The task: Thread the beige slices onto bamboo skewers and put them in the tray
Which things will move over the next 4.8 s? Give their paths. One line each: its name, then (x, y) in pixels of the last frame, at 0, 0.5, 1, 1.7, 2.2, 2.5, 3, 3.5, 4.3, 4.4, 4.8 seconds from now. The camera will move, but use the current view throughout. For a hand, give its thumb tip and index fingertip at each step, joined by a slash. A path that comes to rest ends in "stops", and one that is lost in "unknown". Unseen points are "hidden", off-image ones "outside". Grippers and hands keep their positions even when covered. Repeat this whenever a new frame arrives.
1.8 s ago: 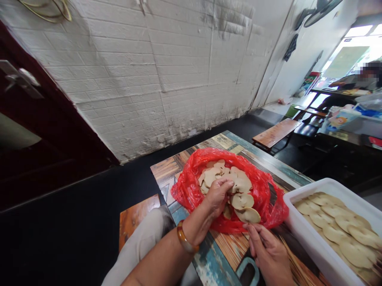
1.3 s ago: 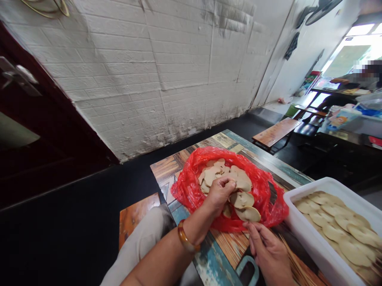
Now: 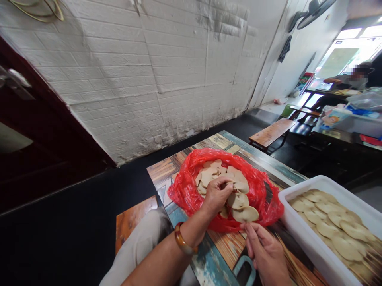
bamboo skewer with beige slices: (241, 204) (240, 203) (246, 202) (251, 200) (244, 193) (245, 192) (247, 192) (242, 194) (240, 199) stops
left hand: (236, 185)/(237, 186) (231, 177)/(239, 181) (239, 184)/(244, 183) (253, 205)/(251, 184) (248, 196)/(241, 175) (248, 196)/(241, 176) (253, 203)/(247, 188) (243, 190)/(238, 177) (240, 189)/(234, 175) (241, 190)/(234, 176) (245, 191)/(231, 172)
right hand: (245, 226)/(240, 231) (248, 225)/(244, 232) (251, 223)/(246, 229) (254, 220)/(247, 222) (244, 227)/(243, 237) (246, 226)/(244, 236) (247, 225)/(246, 236) (244, 227)/(244, 238) stops

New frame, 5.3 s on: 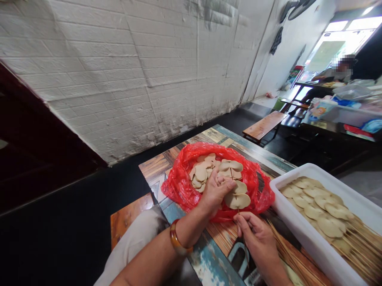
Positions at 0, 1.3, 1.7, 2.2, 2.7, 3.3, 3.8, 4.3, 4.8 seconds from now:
bamboo skewer with beige slices: (236, 190) (229, 193) (227, 193) (227, 193) (228, 194) (230, 193) (231, 191) stops
left hand: (235, 181)/(224, 166) (219, 169)/(211, 158) (217, 167)/(210, 159) (217, 167)/(210, 160) (219, 169)/(211, 159) (223, 173)/(216, 161) (222, 171)/(218, 162) (229, 179)/(221, 162) (229, 179)/(221, 162)

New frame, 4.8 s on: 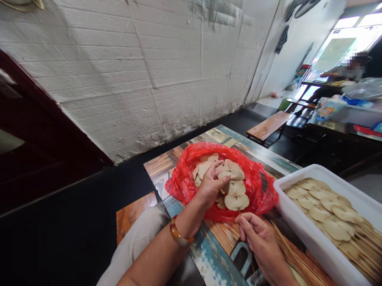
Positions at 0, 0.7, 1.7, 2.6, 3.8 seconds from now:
bamboo skewer with beige slices: (235, 190) (234, 193) (237, 188) (253, 185) (253, 188)
left hand: (232, 178)/(223, 162) (232, 178)/(223, 162) (231, 174)/(227, 168) (213, 169)/(213, 165) (224, 183)/(221, 181)
right hand: (239, 218)/(239, 228) (236, 221)/(234, 229) (242, 216)/(242, 228) (255, 215)/(250, 219) (256, 215)/(248, 218)

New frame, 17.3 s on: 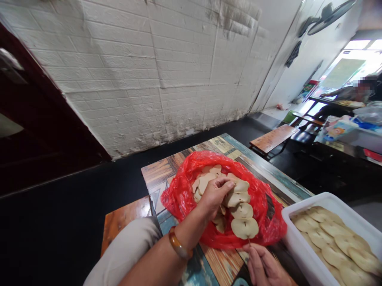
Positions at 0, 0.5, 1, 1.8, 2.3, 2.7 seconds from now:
bamboo skewer with beige slices: (242, 211) (249, 209) (251, 206) (253, 195) stops
left hand: (236, 183)/(236, 183) (243, 189)/(247, 193) (248, 195)/(247, 199) (257, 208)/(261, 210) (259, 206)/(261, 207) (261, 210)/(260, 213)

